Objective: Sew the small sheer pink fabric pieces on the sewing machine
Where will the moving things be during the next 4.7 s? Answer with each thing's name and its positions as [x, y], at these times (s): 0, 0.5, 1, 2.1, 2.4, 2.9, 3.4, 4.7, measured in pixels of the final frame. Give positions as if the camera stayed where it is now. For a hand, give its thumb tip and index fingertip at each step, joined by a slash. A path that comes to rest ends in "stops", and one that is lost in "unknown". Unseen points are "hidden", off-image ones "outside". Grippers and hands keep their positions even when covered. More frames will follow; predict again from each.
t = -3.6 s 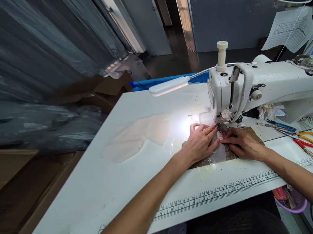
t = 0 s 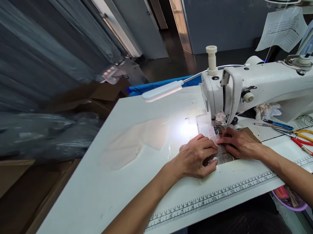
sheer pink fabric piece: [210, 136] [209, 134] [208, 132] [204, 124] [204, 123] [201, 114] [196, 90] hidden
left hand: [215, 159]/[219, 157] [214, 154]/[216, 148] [214, 153]/[218, 142] [216, 151]/[214, 134] [217, 150]/[214, 133] [208, 123]/[208, 118] [198, 99]/[196, 95] [189, 116]/[184, 106]
right hand: [225, 144]/[216, 144] [223, 142]/[214, 139] [223, 143]/[216, 141] [227, 127]/[230, 134] [227, 132]/[230, 136] [229, 133]/[229, 138] [230, 133]/[228, 137] [228, 135]/[222, 134]

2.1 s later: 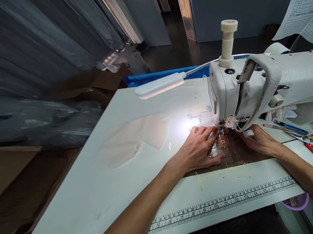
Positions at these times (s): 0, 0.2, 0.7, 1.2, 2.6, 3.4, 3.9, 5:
sheer pink fabric piece: [208, 124] [208, 122] [205, 111] [200, 84] hidden hidden hidden hidden
sheer pink fabric piece: hidden hidden hidden hidden hidden [125, 144] [142, 159] [231, 154]
left hand: [221, 154]/[218, 135] [221, 153]/[219, 133] [212, 122]/[213, 116] [203, 95]/[200, 90] [192, 113]/[187, 101] [112, 136]/[116, 134] [150, 146]/[159, 142] [220, 162]/[222, 156]
right hand: [235, 129]/[238, 137] [235, 135]/[236, 139] [236, 136]/[236, 140] [237, 135]/[235, 139] [234, 137]/[227, 134] [235, 138]/[227, 136] unknown

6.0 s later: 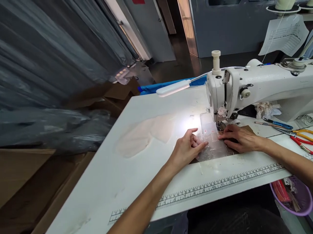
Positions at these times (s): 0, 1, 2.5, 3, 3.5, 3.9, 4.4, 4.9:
right hand: [225, 141]/[217, 139] [228, 142]/[218, 139] [229, 147]/[218, 147] [227, 148]/[218, 147] [225, 142]/[217, 140] stops

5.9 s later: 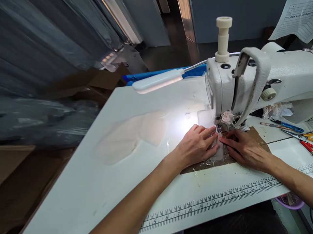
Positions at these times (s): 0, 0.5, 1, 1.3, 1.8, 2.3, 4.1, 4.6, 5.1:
sheer pink fabric piece: [216, 147] [216, 141] [214, 137] [214, 136] [215, 137] [213, 134] [207, 120] stops
left hand: [218, 144]/[217, 136] [218, 137]/[216, 130] [219, 155]/[221, 153] [217, 151]/[220, 152] [219, 153]/[222, 155] [220, 161]/[221, 158] [217, 150]/[218, 132] [219, 146]/[217, 128] [206, 113]/[205, 113]
right hand: [228, 147]/[217, 139] [232, 142]/[221, 134] [231, 138]/[226, 141] [232, 136]/[225, 137] [228, 140]/[218, 136] [229, 143]/[219, 141] [232, 134]/[231, 137] [234, 131]/[231, 132] [237, 129]/[233, 132]

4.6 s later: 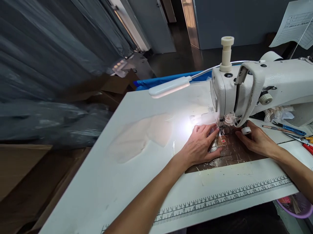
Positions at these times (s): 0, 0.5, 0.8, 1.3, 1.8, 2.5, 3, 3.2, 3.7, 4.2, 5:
sheer pink fabric piece: [208, 121] [210, 121] [200, 117] [204, 119] [202, 119] [205, 114] [197, 104] [191, 102] [196, 118] stops
left hand: [222, 147]/[220, 130] [209, 116]/[208, 116] [188, 114]/[194, 105] [191, 124]/[198, 111] [190, 115]/[194, 104] [194, 109]/[203, 107] [192, 107]/[195, 110] [183, 104]/[186, 105] [189, 113]/[187, 112] [191, 115]/[180, 107] [191, 115]/[182, 110]
right hand: [236, 133]/[233, 134] [239, 131]/[235, 134] [254, 128]/[241, 139] [257, 127]/[243, 137] unknown

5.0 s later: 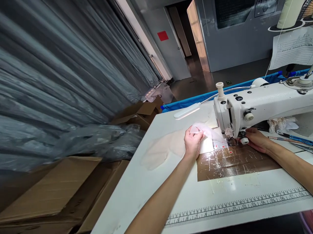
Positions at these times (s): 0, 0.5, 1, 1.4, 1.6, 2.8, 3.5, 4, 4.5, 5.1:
sheer pink fabric piece: [207, 132] [210, 118] [211, 106] hidden hidden hidden hidden hidden hidden hidden
sheer pink fabric piece: hidden hidden hidden hidden hidden [159, 153] [225, 199] [230, 161] [227, 161] [221, 161]
right hand: [233, 133]/[235, 132] [233, 134]/[238, 135] [233, 136]/[234, 134] [233, 135]/[235, 134] [233, 136]/[234, 134] [239, 143]/[244, 136] [237, 209]/[220, 176] [239, 145]/[242, 148] [235, 152]/[238, 152] [233, 158]/[226, 155]

